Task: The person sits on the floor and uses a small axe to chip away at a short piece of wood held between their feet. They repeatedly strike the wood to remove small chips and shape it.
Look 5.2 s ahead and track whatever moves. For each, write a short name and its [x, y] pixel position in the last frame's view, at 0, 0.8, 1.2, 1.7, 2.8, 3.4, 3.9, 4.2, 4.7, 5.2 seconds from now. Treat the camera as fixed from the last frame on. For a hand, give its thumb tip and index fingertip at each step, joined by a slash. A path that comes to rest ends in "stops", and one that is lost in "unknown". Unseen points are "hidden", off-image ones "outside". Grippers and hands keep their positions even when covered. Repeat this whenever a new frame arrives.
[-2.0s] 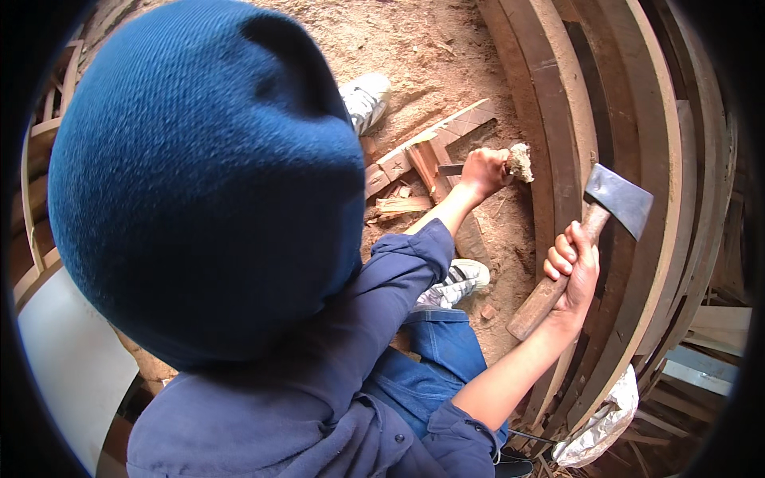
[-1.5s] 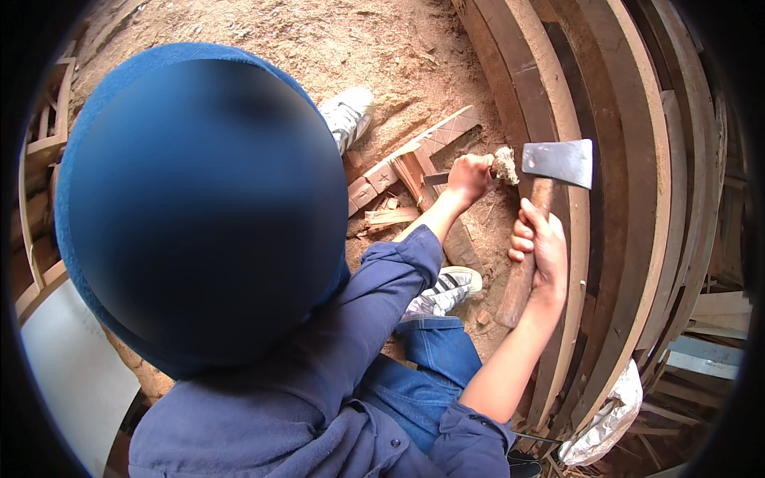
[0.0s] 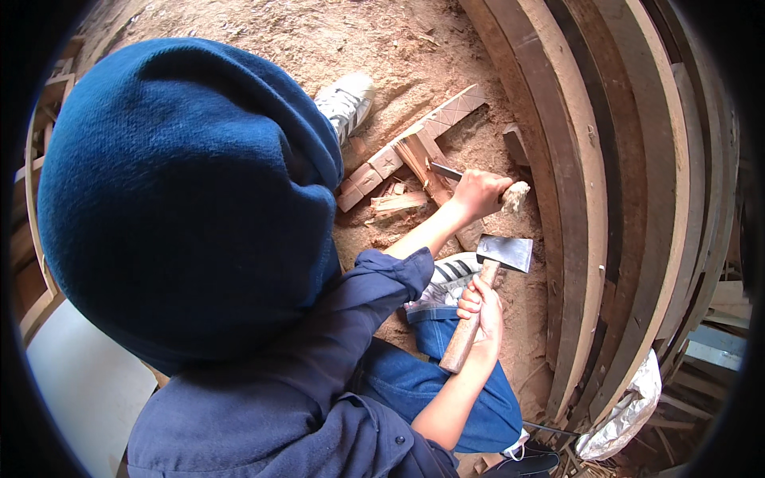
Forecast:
small axe with wooden handle: [484, 284] [476, 283] [480, 277] [479, 276] [497, 262] [498, 274] [479, 273] [497, 285] [485, 278] [475, 281]
chisel with frayed handle end: [483, 185] [482, 186] [482, 187] [475, 186] [471, 193] [468, 199] [461, 196] [467, 199] [463, 203] [453, 204]
left hand: [506, 195]/[506, 187] [500, 185]/[512, 180] [499, 189]/[508, 185] [496, 190]/[501, 189] [490, 202]/[491, 202] [481, 212]/[479, 209] [473, 211]/[468, 210] [480, 214]/[476, 212] [476, 221]/[472, 218] [465, 222]/[465, 217]
right hand: [478, 276]/[476, 288] [468, 274]/[467, 286] [473, 270]/[470, 281] [473, 268]/[470, 282] [501, 254]/[494, 269] [498, 259]/[493, 274] [484, 258]/[481, 271] [502, 269]/[497, 282] [491, 260]/[488, 274] [484, 266]/[481, 278]

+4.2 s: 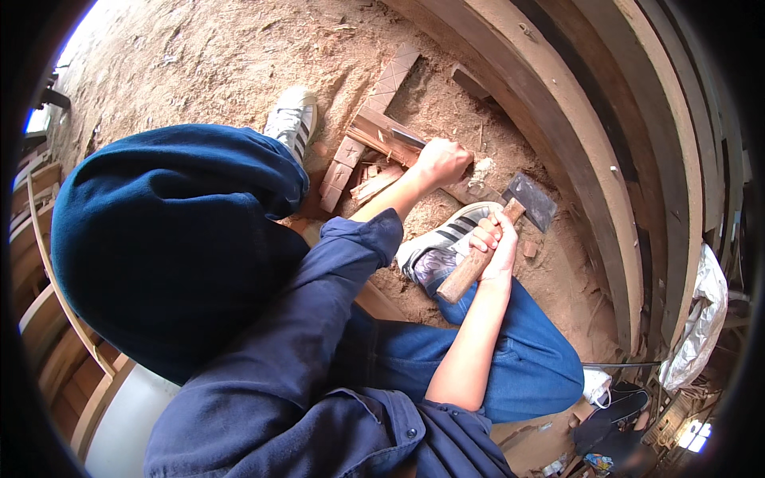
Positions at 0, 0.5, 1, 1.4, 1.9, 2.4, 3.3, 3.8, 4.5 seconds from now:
small axe with wooden handle: [500, 227] [483, 224] [475, 231] [473, 232] [474, 239] [467, 234] [539, 251] [514, 247] [529, 243]
chisel with frayed handle end: [442, 154] [440, 159] [433, 165] [432, 161] [431, 158] [432, 156] [432, 154] [430, 152] [424, 150]
left hand: [462, 163]/[458, 163] [460, 172]/[455, 170] [452, 178]/[451, 172] [450, 171]/[446, 172] [450, 169]/[446, 167] [451, 168]/[446, 165] [450, 163]/[446, 161] [450, 161]/[444, 163] [449, 157]/[442, 156]
right hand: [499, 208]/[498, 224] [483, 204]/[485, 220] [479, 212]/[480, 226] [478, 215]/[476, 229] [478, 214]/[479, 231] [481, 212]/[480, 227] [539, 221]/[533, 241] [523, 223]/[518, 242] [534, 218]/[531, 238]

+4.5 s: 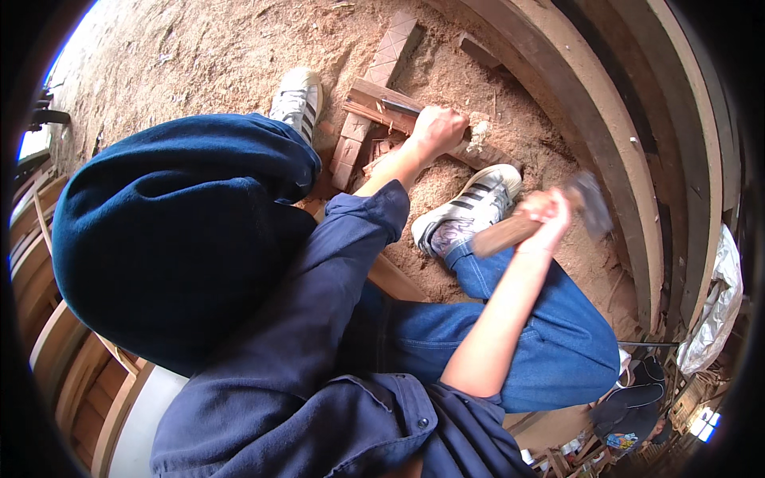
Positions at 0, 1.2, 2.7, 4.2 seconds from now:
small axe with wooden handle: [550, 215] [476, 190] [477, 180] [517, 191]
chisel with frayed handle end: [436, 121] [432, 116] [421, 106] [424, 93]
left hand: [462, 127]/[455, 126] [461, 127]/[457, 124] [445, 109]/[444, 109] [453, 91]/[444, 84]
right hand: [554, 189]/[552, 210] [533, 186]/[532, 205] [468, 158]/[477, 176] [516, 170]/[520, 184]

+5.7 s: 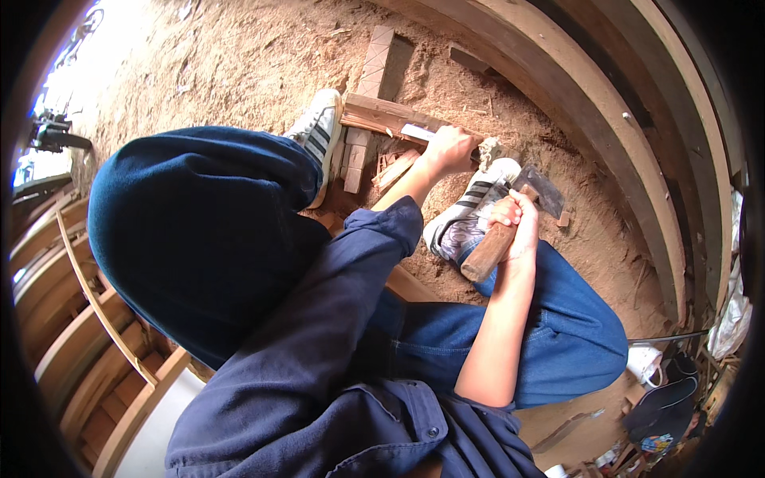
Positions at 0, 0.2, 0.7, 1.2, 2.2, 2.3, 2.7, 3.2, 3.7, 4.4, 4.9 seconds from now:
small axe with wooden handle: [516, 213] [504, 225] [494, 214] [493, 205] [491, 206] [489, 205] [489, 199] [483, 200] [500, 213] [488, 206] [481, 212]
chisel with frayed handle end: [451, 142] [453, 151] [445, 148] [445, 145] [445, 164] [443, 164] [445, 141] [444, 156] [446, 150] [442, 147] [439, 149]
left hand: [469, 162]/[471, 149] [470, 165]/[474, 155] [467, 163]/[463, 151] [465, 159]/[468, 143] [470, 183]/[468, 166] [473, 183]/[469, 169] [474, 163]/[465, 148] [461, 172]/[458, 165] [462, 169]/[458, 161] stops
right hand: [514, 189]/[522, 210] [508, 201]/[507, 216] [497, 191]/[495, 206] [494, 183]/[493, 200] [492, 184]/[494, 206] [494, 185]/[494, 204] [497, 177]/[499, 198] [495, 175]/[483, 185] [491, 193]/[484, 214] [484, 186]/[483, 202] [474, 197]/[470, 213]

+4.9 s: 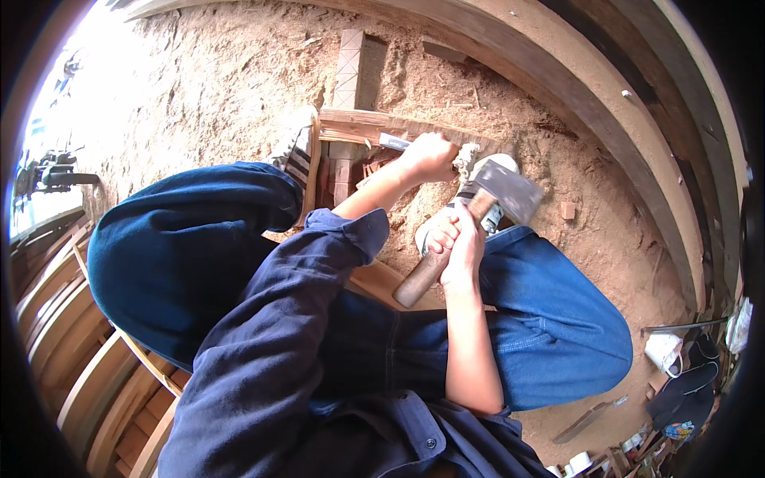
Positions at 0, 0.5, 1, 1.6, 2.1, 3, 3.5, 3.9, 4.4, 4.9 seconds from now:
small axe with wooden handle: [470, 219] [464, 219] [472, 217] [523, 219] [537, 220] [468, 198] [499, 208] [487, 204] [527, 214] [580, 228]
left hand: [449, 169]/[445, 159] [452, 166]/[446, 156] [452, 164]/[446, 155] [450, 160]/[444, 153] [455, 163]/[446, 153] [451, 156]/[445, 147] [443, 152]/[437, 145] [440, 152]/[434, 147] [451, 156]/[445, 150] [454, 153]/[448, 144]
right hand: [461, 203]/[459, 221] [455, 202]/[454, 218] [471, 201]/[469, 216] [518, 196]/[515, 217] [524, 192]/[520, 212] [452, 189]/[464, 207] [489, 183]/[497, 202] [479, 182]/[485, 200] [525, 184]/[528, 207] [591, 210]/[584, 228]

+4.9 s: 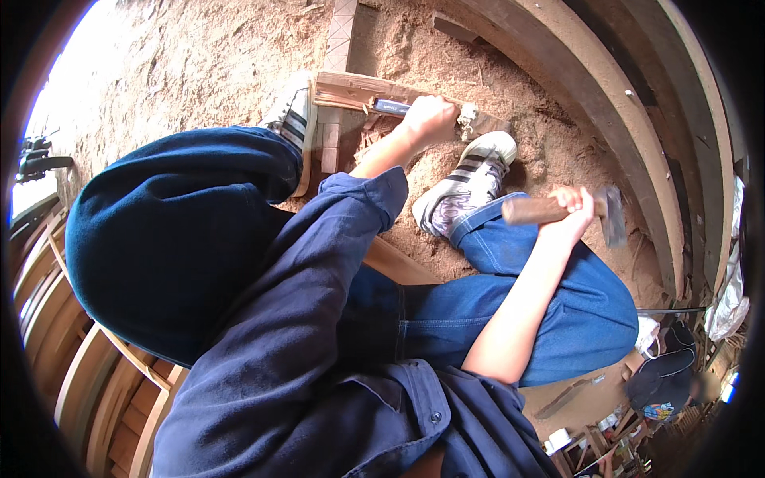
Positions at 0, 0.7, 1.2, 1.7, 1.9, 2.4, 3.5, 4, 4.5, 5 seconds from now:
small axe with wooden handle: [576, 208] [462, 171] [499, 184] [454, 170] [452, 169] [439, 165] stops
chisel with frayed handle end: [426, 115] [421, 113] [423, 111] [387, 73] [341, 64] [350, 48] [364, 62] [314, 66] [317, 71] [320, 62]
left hand: [452, 129]/[446, 120] [446, 127]/[439, 124] [448, 126]/[441, 119] [409, 79]/[412, 73] [347, 43]/[342, 60] [377, 33]/[372, 27] [393, 50]/[394, 48] [321, 35]/[315, 48] [314, 44]/[302, 55] [324, 41]/[296, 59]
right hand: [588, 192]/[580, 208] [455, 161]/[465, 177] [497, 161]/[507, 180] [450, 155]/[449, 161] [445, 154]/[442, 161] [436, 151]/[428, 150] [442, 153]/[428, 156] stops

